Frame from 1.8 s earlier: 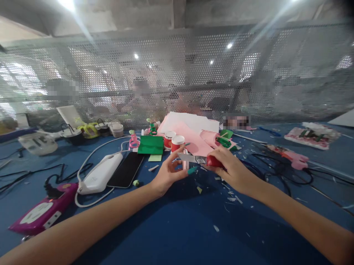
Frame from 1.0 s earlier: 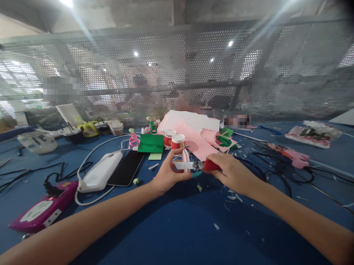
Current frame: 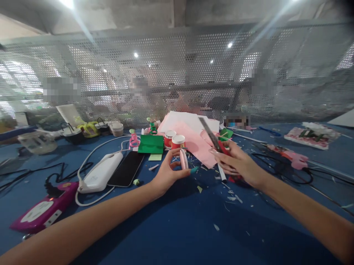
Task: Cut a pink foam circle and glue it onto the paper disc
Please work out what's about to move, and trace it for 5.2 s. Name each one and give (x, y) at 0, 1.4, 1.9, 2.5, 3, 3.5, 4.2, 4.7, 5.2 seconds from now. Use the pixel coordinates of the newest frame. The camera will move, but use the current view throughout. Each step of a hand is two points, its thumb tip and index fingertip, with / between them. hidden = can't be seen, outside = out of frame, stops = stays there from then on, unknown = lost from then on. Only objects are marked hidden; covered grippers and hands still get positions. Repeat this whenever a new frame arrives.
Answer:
round disc covered in pink foam: (184, 160) (183, 164) (184, 162) (187, 160) (192, 172) (189, 166) (189, 167) (190, 168) (190, 169)
red-handled scissors: (219, 148) (224, 151) (222, 147) (200, 167) (201, 164) (201, 170) (201, 168) stops
left hand: (194, 172)/(184, 152) (192, 174)/(184, 151) (193, 173)/(183, 152) (196, 176)/(187, 154) (200, 189)/(193, 158) (197, 183)/(189, 158) (197, 182)/(189, 156) (198, 183)/(190, 156) (198, 185)/(190, 158)
right hand: (214, 154)/(212, 151) (220, 147)/(216, 146) (217, 151)/(218, 154) (206, 171)/(204, 165) (207, 169)/(205, 166) (206, 173)/(206, 170) stops

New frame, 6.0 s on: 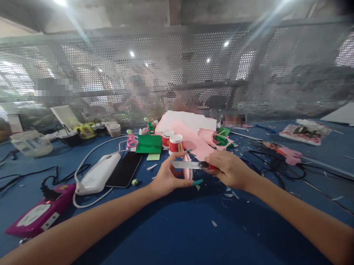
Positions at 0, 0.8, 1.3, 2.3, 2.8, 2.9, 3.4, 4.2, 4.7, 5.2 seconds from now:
round disc covered in pink foam: (188, 168) (190, 170) (186, 167) (188, 168) (185, 167) (185, 166) (185, 165) (184, 165) (185, 162) (185, 161)
red-handled scissors: (202, 166) (201, 158) (201, 164) (202, 164) (200, 167) (200, 167) (199, 166) (218, 142) (228, 135) (239, 140)
left hand: (195, 184)/(188, 155) (196, 188)/(192, 154) (194, 183)/(188, 148) (195, 186)/(190, 150) (196, 185)/(190, 151) (196, 184)/(189, 150) (195, 184)/(188, 147) (191, 177)/(180, 147) (190, 174)/(182, 145) (190, 173)/(182, 146)
right hand: (205, 168)/(207, 169) (205, 162)/(204, 162) (204, 169)/(204, 167) (206, 169)/(204, 166) (204, 170)/(202, 168) (204, 171)/(203, 167) (204, 169)/(204, 166) (214, 147)/(215, 149) (229, 136)/(226, 140) (234, 132)/(233, 144)

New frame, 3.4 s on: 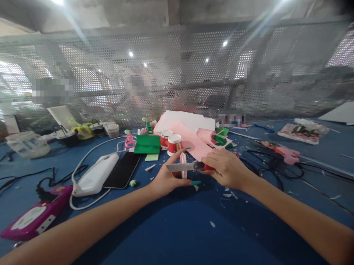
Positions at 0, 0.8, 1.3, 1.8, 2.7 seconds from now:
red-handled scissors: (198, 166) (217, 143) (227, 135) (237, 140) (234, 147)
left hand: (194, 185)/(187, 148) (190, 178)/(179, 148) (189, 175)/(181, 146) (188, 173)/(180, 147) (190, 176)/(184, 147)
right hand: (203, 170)/(203, 167) (213, 147)/(214, 149) (228, 136)/(225, 140) (233, 132)/(232, 144) (226, 144)/(217, 144)

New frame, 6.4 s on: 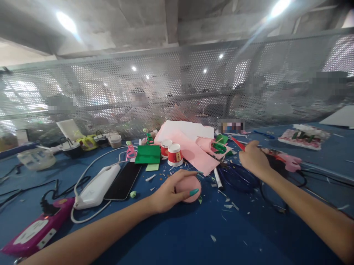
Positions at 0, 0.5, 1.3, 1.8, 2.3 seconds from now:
red-handled scissors: (241, 146) (245, 151) (254, 163) stops
left hand: (193, 192)/(197, 174) (175, 171)/(173, 156) (176, 152)/(173, 143) (171, 155)/(171, 145) (170, 158)/(171, 147)
right hand: (244, 150)/(250, 144) (231, 155)/(240, 149) (224, 148)/(219, 147) (219, 158)/(213, 158) (222, 139)/(217, 135)

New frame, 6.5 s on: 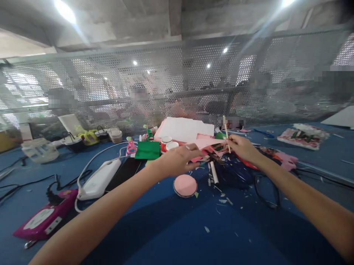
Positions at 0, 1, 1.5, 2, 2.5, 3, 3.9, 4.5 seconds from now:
thin wooden stick: (227, 134) (236, 131) (228, 138) (224, 142) (226, 147) (224, 151) (207, 164) (196, 161)
left hand: (200, 164)/(204, 157) (189, 168)/(196, 158) (186, 161)/(189, 151) (186, 164)/(190, 154) (164, 170)/(162, 168) (142, 180)/(142, 177) (186, 161)/(182, 154) (186, 164)/(183, 156)
right hand: (224, 140)/(225, 144) (231, 136)/(225, 137) (227, 143)/(223, 144) (220, 145)/(222, 151) (223, 142)/(225, 152) (217, 140)/(221, 154) (206, 158)/(210, 169) (205, 163)/(209, 173)

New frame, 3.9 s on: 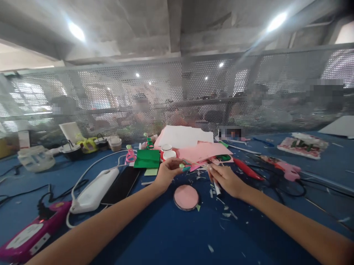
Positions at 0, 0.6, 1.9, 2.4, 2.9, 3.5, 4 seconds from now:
thin wooden stick: (210, 174) (199, 170) (199, 164) (205, 163) (203, 190) stops
pink glue gun: (287, 169) (287, 169) (287, 169) (287, 169) (287, 169) (289, 163) (238, 146)
left hand: (188, 170)/(183, 162) (188, 174)/(185, 165) (183, 165)/(182, 161) (189, 175)/(187, 168) (190, 174)/(187, 167) (188, 174)/(188, 166) (189, 171)/(186, 164)
right hand: (209, 167)/(213, 179) (207, 172)/(212, 184) (211, 169)/(214, 180) (212, 167)/(213, 171) (222, 162)/(226, 160) (270, 164)/(283, 166) (233, 150)/(241, 154)

